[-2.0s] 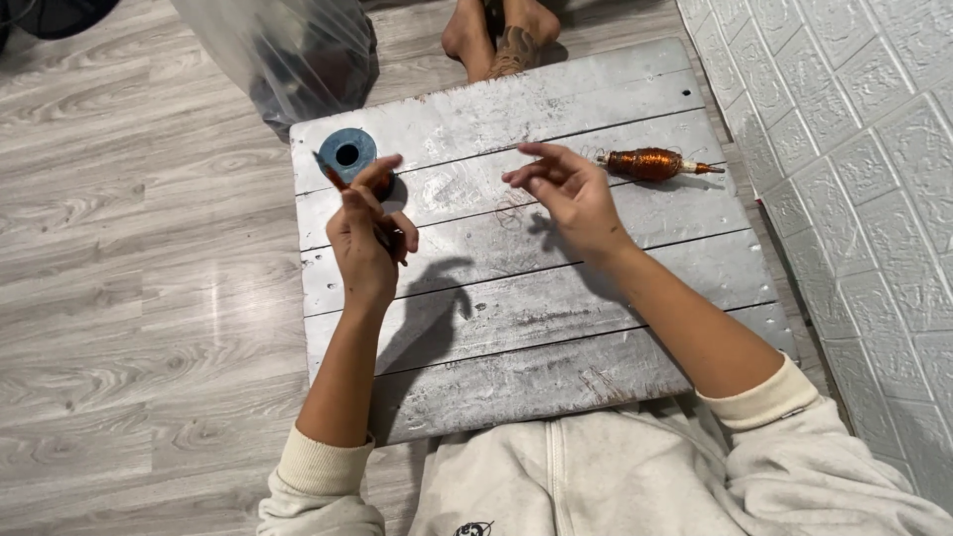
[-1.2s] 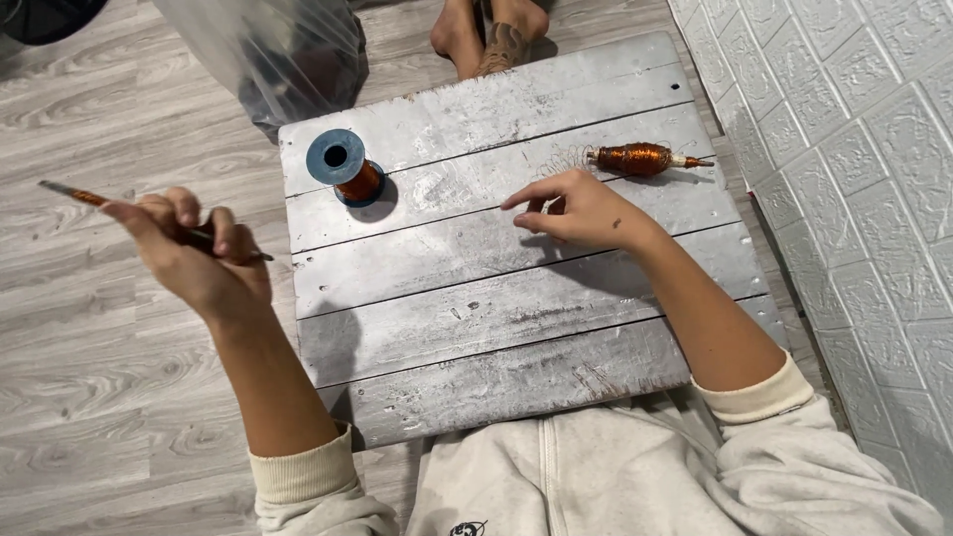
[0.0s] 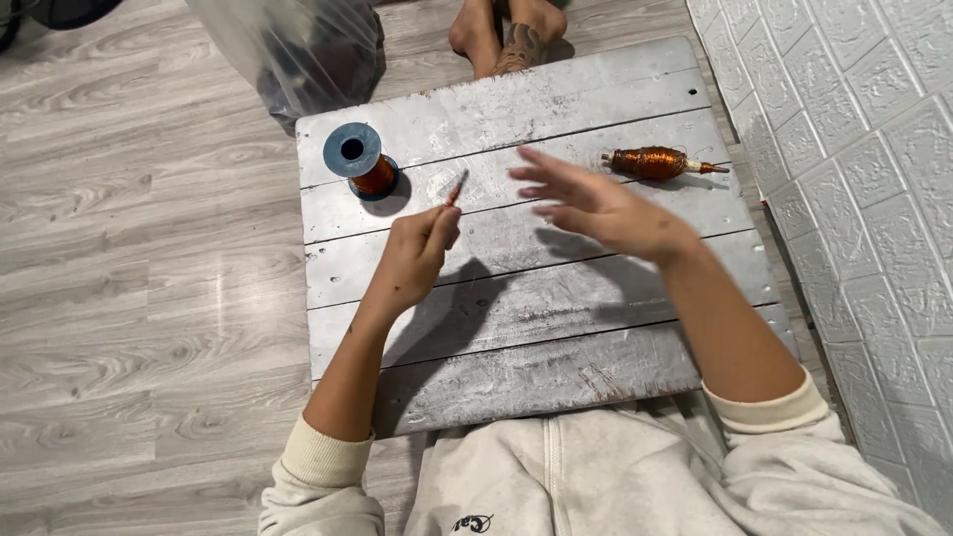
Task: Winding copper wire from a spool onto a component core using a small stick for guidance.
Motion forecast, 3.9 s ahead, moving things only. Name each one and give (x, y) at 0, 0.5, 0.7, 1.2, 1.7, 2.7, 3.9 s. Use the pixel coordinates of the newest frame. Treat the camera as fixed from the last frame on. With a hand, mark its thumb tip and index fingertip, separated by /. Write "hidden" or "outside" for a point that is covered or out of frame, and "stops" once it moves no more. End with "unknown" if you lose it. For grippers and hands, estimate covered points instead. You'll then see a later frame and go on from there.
thin stick wound with copper wire: (445, 208) (484, 247) (495, 265) (518, 291) (481, 250) (505, 280) (481, 249)
left hand: (454, 207)/(453, 249) (494, 242)/(480, 272) (505, 265)/(485, 291) (523, 289)/(505, 309) (486, 248)/(488, 262) (502, 278)/(497, 298) (482, 253)/(478, 278)
right hand: (544, 225)/(511, 150) (496, 252)/(475, 249) (521, 264)/(514, 264) (520, 277)/(518, 277) (507, 253)/(501, 250) (514, 250)/(513, 255) (505, 253)/(513, 251)

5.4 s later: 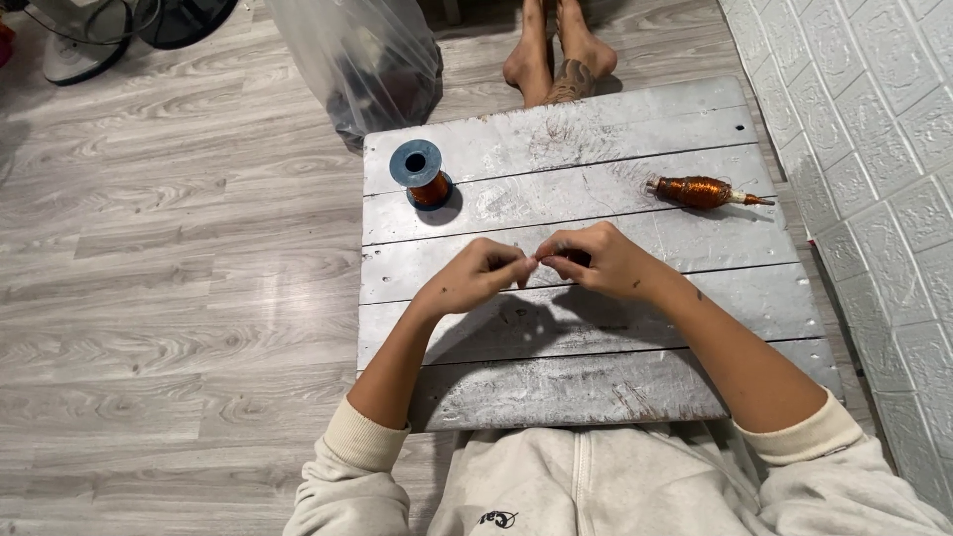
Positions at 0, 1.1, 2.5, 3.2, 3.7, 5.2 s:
thin stick wound with copper wire: (521, 264) (516, 231) (525, 250) (507, 236) (514, 233) (521, 225)
left hand: (534, 262)/(523, 292) (516, 237)/(515, 266) (529, 252)/(522, 275) (516, 247)/(506, 261) (508, 236)/(515, 263) (529, 230)/(523, 230)
right hand: (548, 257)/(540, 257) (551, 255)/(532, 251) (555, 274)/(549, 267) (548, 254)/(550, 253) (550, 254)/(541, 253) (559, 234)/(548, 233)

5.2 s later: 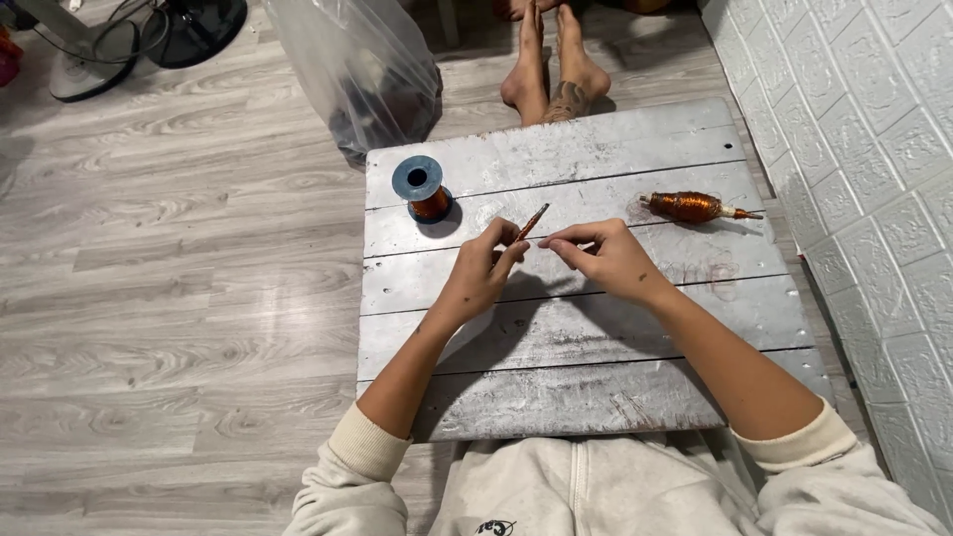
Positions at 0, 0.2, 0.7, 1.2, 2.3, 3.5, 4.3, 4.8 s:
thin stick wound with copper wire: (518, 237) (522, 235) (527, 259) (526, 246) (498, 221) (531, 293) (523, 270) (538, 305)
left hand: (525, 241)/(520, 241) (527, 239)/(522, 248) (537, 269)/(531, 267) (526, 246)/(538, 242) (500, 224)/(500, 215) (530, 291)/(523, 293) (534, 267)/(530, 292) (539, 307)/(542, 315)
right hand: (555, 246)/(544, 245) (554, 248)/(544, 240) (554, 262)/(547, 265) (548, 255)/(549, 281) (541, 271)/(532, 264) (544, 272)/(551, 274) (550, 274)/(545, 265) (551, 277)/(546, 276)

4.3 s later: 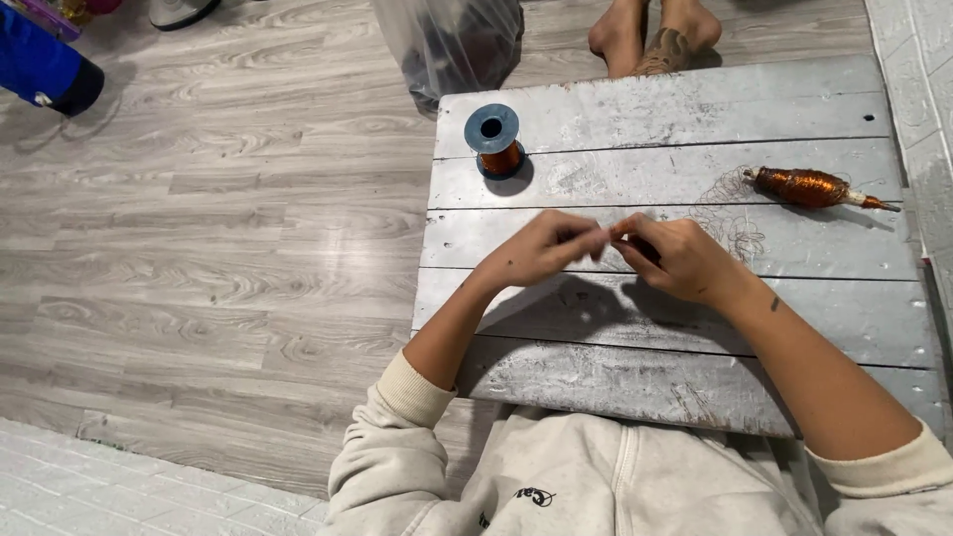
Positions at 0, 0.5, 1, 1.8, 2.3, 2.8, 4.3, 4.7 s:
thin stick wound with copper wire: (593, 238) (602, 278) (578, 237) (558, 191) (552, 190) (534, 187) (548, 188) (569, 198)
left hand: (606, 237)/(597, 263) (604, 280)/(605, 288) (582, 241)/(577, 254) (558, 186)/(561, 237) (546, 182)/(548, 233) (526, 167)/(532, 212) (539, 167)/(566, 201) (568, 176)/(568, 217)
right hand: (619, 245)/(615, 236) (622, 249)/(616, 247) (604, 247)/(605, 243) (687, 202)/(669, 143) (628, 218)/(626, 182) (619, 220)/(622, 172) (639, 202)/(645, 161) (658, 192)/(654, 148)

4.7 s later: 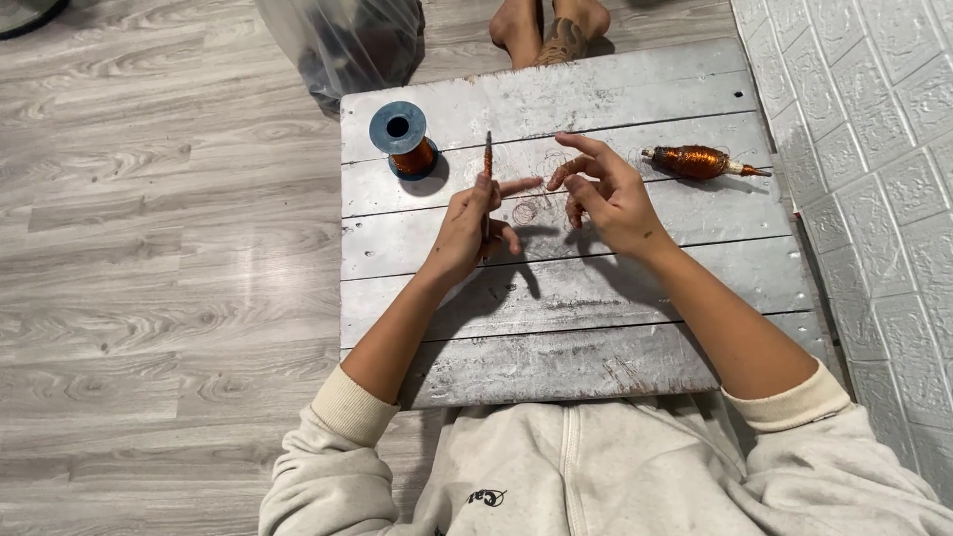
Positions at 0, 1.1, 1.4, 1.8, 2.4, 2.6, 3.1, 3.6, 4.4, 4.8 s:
thin stick wound with copper wire: (487, 191) (485, 192) (484, 190) (467, 185) (471, 179) (469, 177) (465, 173) (466, 173) (349, 157) (136, 166)
left hand: (483, 170)/(489, 210) (486, 173)/(485, 217) (484, 173)/(482, 216) (468, 163)/(468, 206) (472, 165)/(472, 208) (470, 165)/(471, 206) (466, 159)/(487, 196) (468, 162)/(482, 202) (342, 158)/(383, 187) (101, 159)/(167, 176)
right hand: (569, 177)/(561, 135) (607, 154)/(585, 167) (620, 142)/(598, 166) (660, 118)/(632, 126) (657, 118)/(622, 120) (652, 123)/(616, 119) (645, 125)/(605, 113) (618, 144)/(601, 102) (639, 138)/(655, 88) (695, 118)/(729, 67)

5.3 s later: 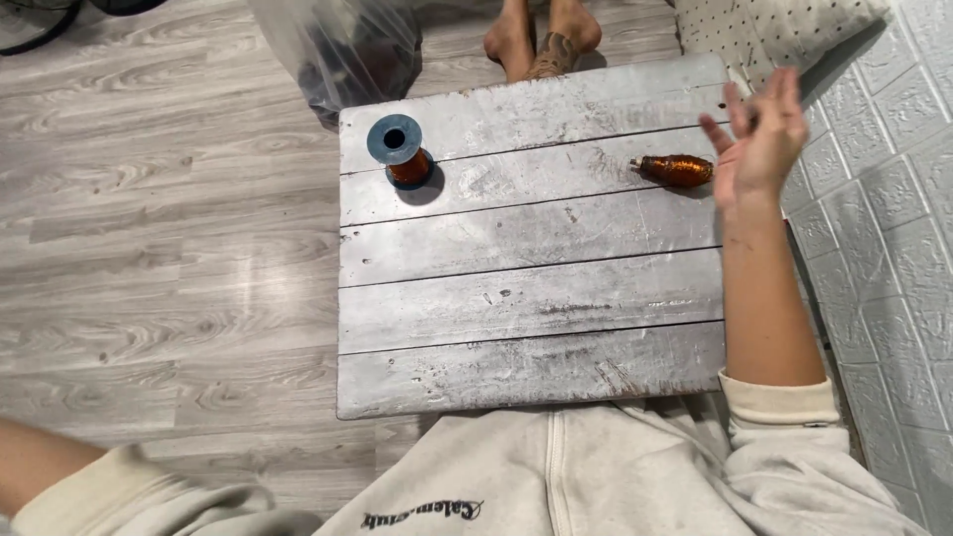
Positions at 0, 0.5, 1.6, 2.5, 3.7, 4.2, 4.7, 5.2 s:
thin stick wound with copper wire: hidden hidden (488, 201) (491, 227) (514, 252) (478, 186) (522, 259) (502, 228)
right hand: (757, 106)/(792, 68) (749, 92)/(756, 58) (517, 236)/(512, 252) (530, 226)/(525, 239) (551, 223)/(553, 250) (535, 222)/(527, 242) (542, 215)/(543, 220) (545, 218)/(547, 234)

